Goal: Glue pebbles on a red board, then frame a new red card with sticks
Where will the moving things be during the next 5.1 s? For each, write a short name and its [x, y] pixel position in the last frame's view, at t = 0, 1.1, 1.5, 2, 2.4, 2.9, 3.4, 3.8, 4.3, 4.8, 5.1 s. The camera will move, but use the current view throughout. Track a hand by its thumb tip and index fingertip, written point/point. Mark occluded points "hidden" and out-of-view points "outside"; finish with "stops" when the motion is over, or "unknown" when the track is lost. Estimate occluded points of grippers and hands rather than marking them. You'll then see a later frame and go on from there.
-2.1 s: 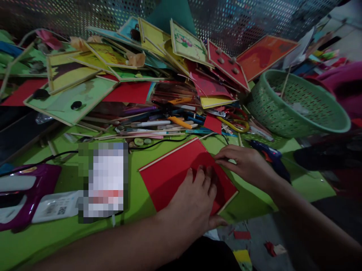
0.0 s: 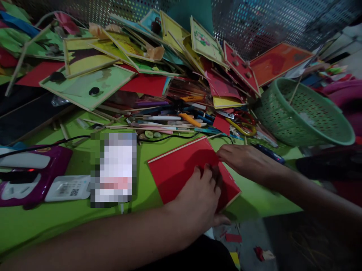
right hand: [225, 156]/[222, 162] [223, 157]/[222, 161] [220, 153]/[221, 156] [224, 149]/[223, 152] [226, 145]/[226, 147] [230, 142]/[231, 143] [239, 139]/[239, 144] [220, 159]/[218, 156] [220, 156]/[220, 159] stops

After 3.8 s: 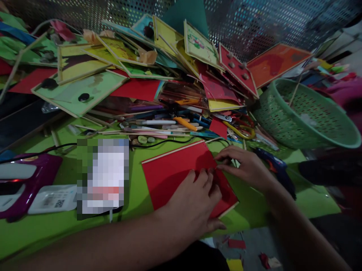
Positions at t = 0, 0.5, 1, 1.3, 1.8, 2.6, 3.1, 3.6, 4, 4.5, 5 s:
left hand: [227, 225]/[215, 187] [226, 227]/[214, 191] [225, 225]/[214, 190] [225, 225]/[214, 190] [226, 226]/[215, 189] [225, 226]/[214, 189] [225, 226]/[213, 191] [224, 227]/[212, 195] [225, 227]/[214, 192] [225, 226]/[213, 193] [225, 228]/[212, 195]
right hand: [217, 164]/[215, 161] [217, 161]/[217, 164] [215, 162]/[218, 163] [215, 159]/[217, 163] [215, 160]/[214, 160] [214, 158]/[214, 159] stops

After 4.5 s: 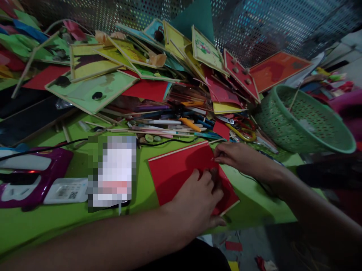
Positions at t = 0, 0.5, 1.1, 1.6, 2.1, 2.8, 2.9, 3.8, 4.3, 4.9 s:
right hand: [215, 159]/[218, 160] [216, 157]/[219, 159] [217, 156]/[217, 158] [220, 151]/[220, 153] [226, 151]/[223, 152] [229, 156]/[219, 158] [227, 158]/[216, 155] [215, 155]/[217, 156] stops

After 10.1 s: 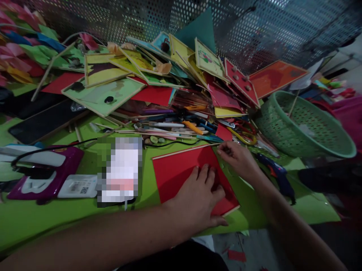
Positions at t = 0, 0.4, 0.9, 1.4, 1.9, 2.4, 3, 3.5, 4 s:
left hand: [229, 224]/[218, 188] [231, 211]/[217, 177] [227, 209]/[216, 174] [227, 213]/[216, 174] [227, 212]/[215, 175] [226, 209]/[215, 175] [221, 204]/[214, 177] stops
right hand: [219, 151]/[219, 152] [221, 153]/[218, 153] [214, 155]/[217, 157] [216, 152]/[217, 156] [216, 156]/[212, 155] stops

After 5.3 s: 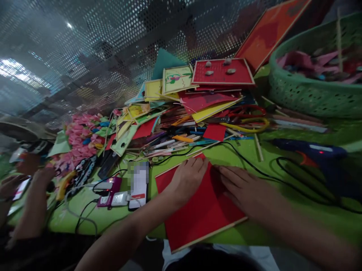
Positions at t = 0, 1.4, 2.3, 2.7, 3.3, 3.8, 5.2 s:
left hand: [199, 169]/[206, 160] [202, 162]/[206, 160] [202, 161]/[206, 162] [203, 160]/[206, 161] [199, 161]/[203, 162] [200, 162]/[202, 162] [199, 158]/[200, 159]

